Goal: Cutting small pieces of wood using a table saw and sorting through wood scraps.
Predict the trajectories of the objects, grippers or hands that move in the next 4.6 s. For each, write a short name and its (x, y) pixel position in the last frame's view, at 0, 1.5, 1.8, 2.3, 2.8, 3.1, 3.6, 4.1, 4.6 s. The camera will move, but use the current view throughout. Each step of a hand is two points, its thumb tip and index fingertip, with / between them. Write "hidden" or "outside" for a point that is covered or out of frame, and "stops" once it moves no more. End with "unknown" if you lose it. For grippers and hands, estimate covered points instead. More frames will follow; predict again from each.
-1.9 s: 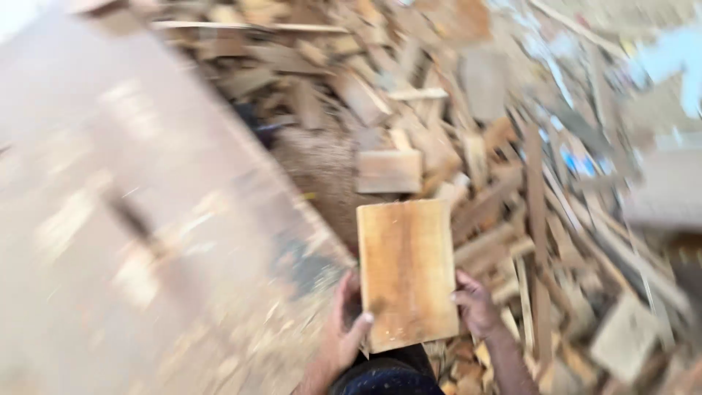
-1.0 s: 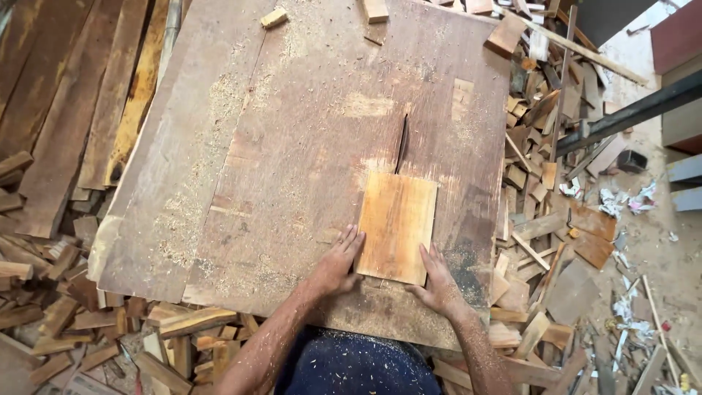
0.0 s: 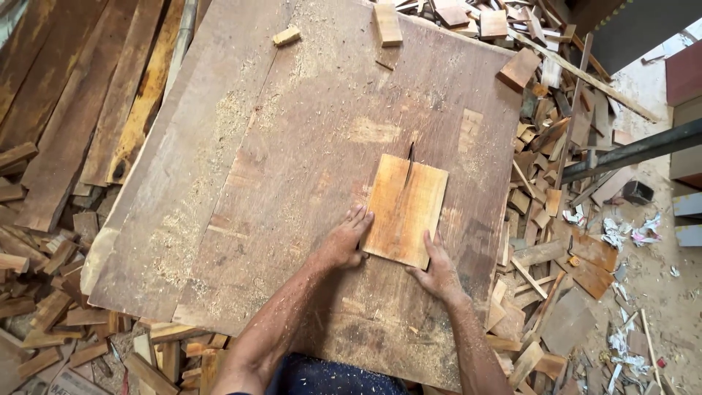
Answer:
wide light wooden board: (405, 211) (412, 172) (411, 176) (416, 159) (428, 164) (431, 261) (374, 280) (383, 240) (392, 203)
narrow orange wooden slat: hidden hidden hidden hidden (395, 156) (328, 248) (310, 270) stops
left hand: (355, 251)/(368, 211) (367, 212)/(378, 173) (366, 215)/(376, 180) (369, 197)/(379, 162) (370, 188)/(378, 162) (314, 296)/(308, 269) (358, 348)/(361, 281) (356, 293)/(363, 248) (362, 255)/(373, 210)
right hand: (405, 271)/(430, 229) (414, 229)/(435, 197) (413, 233)/(434, 202) (417, 211)/(438, 183) (423, 213)/(437, 189) (401, 295)/(445, 285) (364, 355)/(378, 300) (375, 302)/(391, 266) (382, 260)/(400, 239)

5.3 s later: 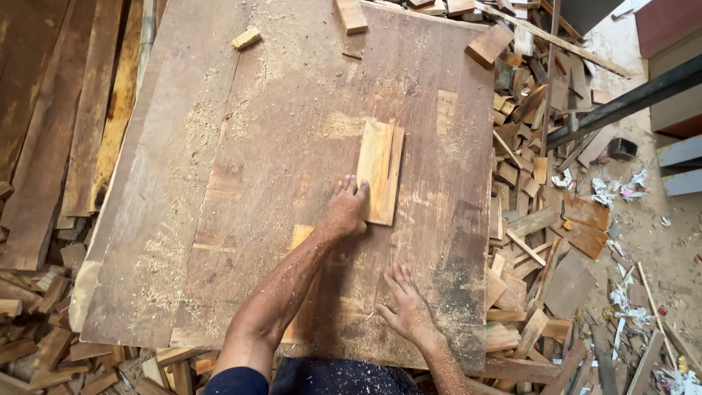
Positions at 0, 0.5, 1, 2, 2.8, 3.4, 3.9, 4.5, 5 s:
wide light wooden board: (380, 172) (383, 158) (384, 151) (376, 184) (393, 191) (431, 158) (465, 343) hidden hidden
narrow orange wooden slat: (298, 274) (298, 274) (298, 274) (298, 274) (298, 274) (298, 274) (298, 274) (400, 270) (386, 202)
left hand: (357, 225)/(362, 178) (361, 211)/(365, 164) (361, 202)/(367, 156) (384, 246)/(365, 197) (355, 201)/(355, 175) (356, 166)/(335, 142) (434, 359)/(421, 310) (368, 283)/(362, 250) (353, 213)/(351, 183)
right hand: (378, 306)/(389, 275) (380, 309)/(387, 275) (380, 309)/(388, 277) (382, 301)/(412, 261) (418, 216)/(427, 184) (434, 168)/(444, 158) (484, 376)/(474, 346) (415, 300)/(438, 255) (416, 223)/(420, 185)

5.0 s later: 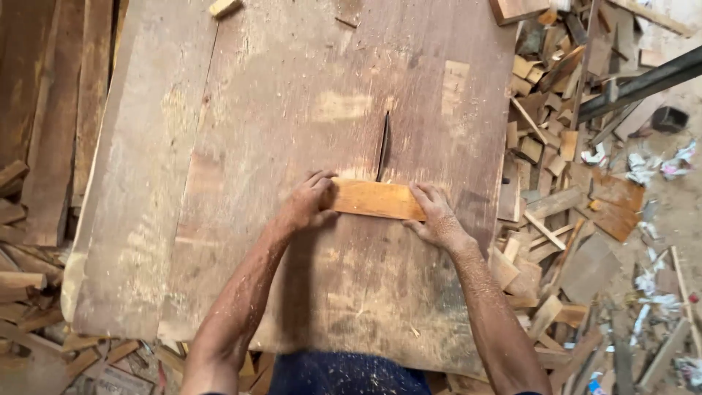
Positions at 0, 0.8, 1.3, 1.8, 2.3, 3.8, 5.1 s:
narrow orange wooden slat: (375, 200) (430, 169) outside hidden hidden hidden hidden
pale orange wooden plank: hidden hidden (499, 320) (499, 320) (516, 349) (404, 236) (405, 326)
left hand: (338, 214)/(336, 181) (318, 182)/(314, 170) outside/(498, 375) (541, 332)/(540, 317) (546, 325)/(542, 313) (355, 273)/(356, 209) outside/(375, 336)
right hand: (408, 222)/(413, 181) (424, 191)/(445, 164) outside (504, 345)/(492, 355) (522, 391)/(512, 382) (438, 286)/(450, 223) (431, 386)/(424, 354)

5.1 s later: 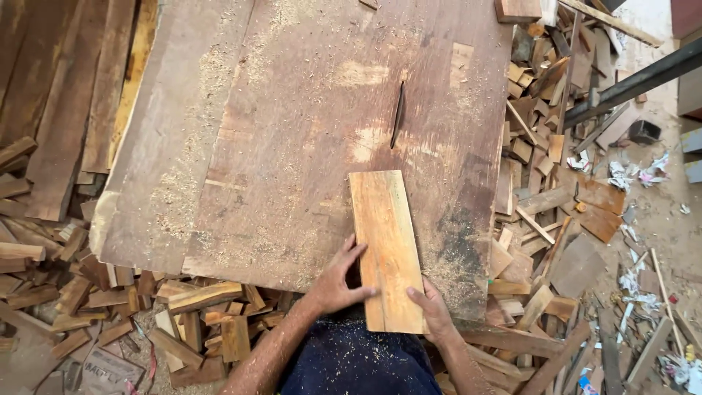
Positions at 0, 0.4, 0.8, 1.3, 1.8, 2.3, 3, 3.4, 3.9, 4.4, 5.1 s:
pale orange wooden plank: (387, 251) (379, 233) (381, 203) (397, 167) (399, 154) (390, 181) (431, 138) (389, 206) (378, 189) (377, 223) (394, 240)
square two-tone wood piece: hidden hidden hidden hidden hidden hidden (373, 105) (242, 171) (228, 196) stops
left hand: (376, 292)/(359, 243) (349, 281)/(327, 226) (335, 222)/(316, 166) (348, 177)/(345, 135) (350, 164)/(347, 116) (342, 196)/(342, 144) (359, 138)/(355, 93) (331, 205)/(306, 154) (351, 206)/(350, 161) (350, 244)/(341, 199) (401, 299)/(381, 275)
right hand: (409, 289)/(403, 274) (430, 242)/(435, 227) (420, 242)/(427, 192) (436, 198)/(438, 152) (435, 185)/(440, 141) (423, 213)/(433, 165) (441, 155)/(449, 115) (399, 227)/(418, 175) (402, 224)/(411, 161) (411, 251)/(419, 200) (383, 241)/(400, 215)

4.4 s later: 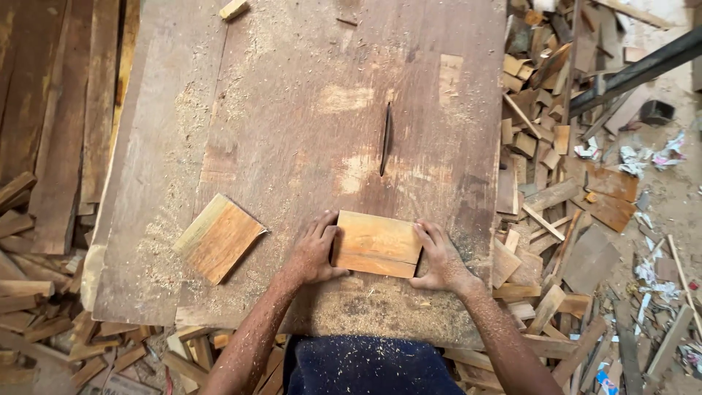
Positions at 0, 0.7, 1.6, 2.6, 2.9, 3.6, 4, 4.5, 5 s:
pale orange wooden plank: (376, 245) (394, 268) (379, 199) (378, 160) (374, 163) (379, 139) (364, 181) (354, 238) (364, 266)
short orange wood offcut: hidden hidden hidden hidden hidden hidden (389, 189) (380, 257) (409, 282)
left hand: (348, 275)/(336, 227) (402, 338)/(381, 310) (356, 239)/(349, 198) (345, 200)/(350, 158) (345, 208)/(350, 161) (348, 180)/(353, 139) (356, 223)/(346, 184) (359, 280)/(334, 246) (362, 278)/(336, 256)
right hand: (412, 277)/(417, 224) (381, 274)/(398, 241) (391, 246)/(401, 217) (395, 203)/(397, 177) (391, 207)/(392, 182) (393, 187)/(399, 159) (389, 233)/(395, 208) (369, 302)/(404, 259) (409, 288)/(412, 286)

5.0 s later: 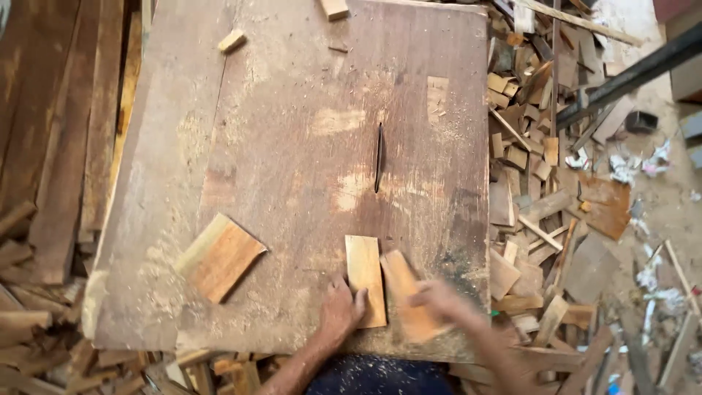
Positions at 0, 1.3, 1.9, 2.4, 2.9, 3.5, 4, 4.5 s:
pale orange wooden plank: (365, 280) (390, 176) (472, 180) hidden hidden hidden hidden hidden
square two-tone wood piece: (219, 257) (219, 257) (219, 257) (336, 275) (375, 222) (375, 183) (373, 166) (339, 255)
left hand: (364, 291)/(337, 271) (355, 190)/(355, 187) (276, 133)/(260, 127) (342, 297)/(303, 269) (346, 251)/(348, 226) (344, 216)/(347, 187) (350, 196)/(351, 168) (354, 281)/(338, 256)
right hand: (411, 300)/(414, 298) (405, 197)/(405, 164) (478, 199)/(489, 173) (450, 360)/(472, 331) (389, 258)/(396, 227) (385, 220)/(391, 192) (383, 203)/(391, 174) (379, 283)/(402, 259)

